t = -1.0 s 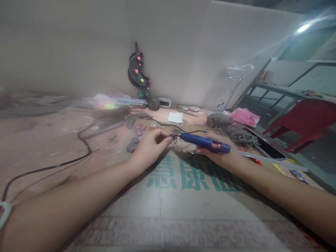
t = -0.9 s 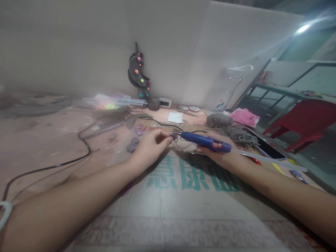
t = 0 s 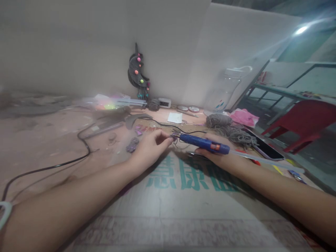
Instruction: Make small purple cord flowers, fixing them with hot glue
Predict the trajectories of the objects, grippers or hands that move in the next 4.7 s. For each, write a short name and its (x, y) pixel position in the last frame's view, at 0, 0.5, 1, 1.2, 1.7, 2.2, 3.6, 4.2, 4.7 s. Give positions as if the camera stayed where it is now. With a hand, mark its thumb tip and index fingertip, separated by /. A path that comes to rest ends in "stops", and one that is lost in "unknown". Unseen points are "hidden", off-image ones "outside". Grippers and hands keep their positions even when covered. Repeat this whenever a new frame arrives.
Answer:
blue hot glue gun: (203, 143) (203, 143) (203, 143) (203, 143) (203, 142) (203, 142) (186, 111) stops
right hand: (196, 149)/(201, 148) (196, 149)/(201, 149) (196, 148)/(200, 148) (195, 148)/(201, 148) (196, 148)/(199, 146) (195, 147)/(198, 146) (187, 116)/(189, 116) (177, 145)/(176, 136) (183, 151)/(179, 145)

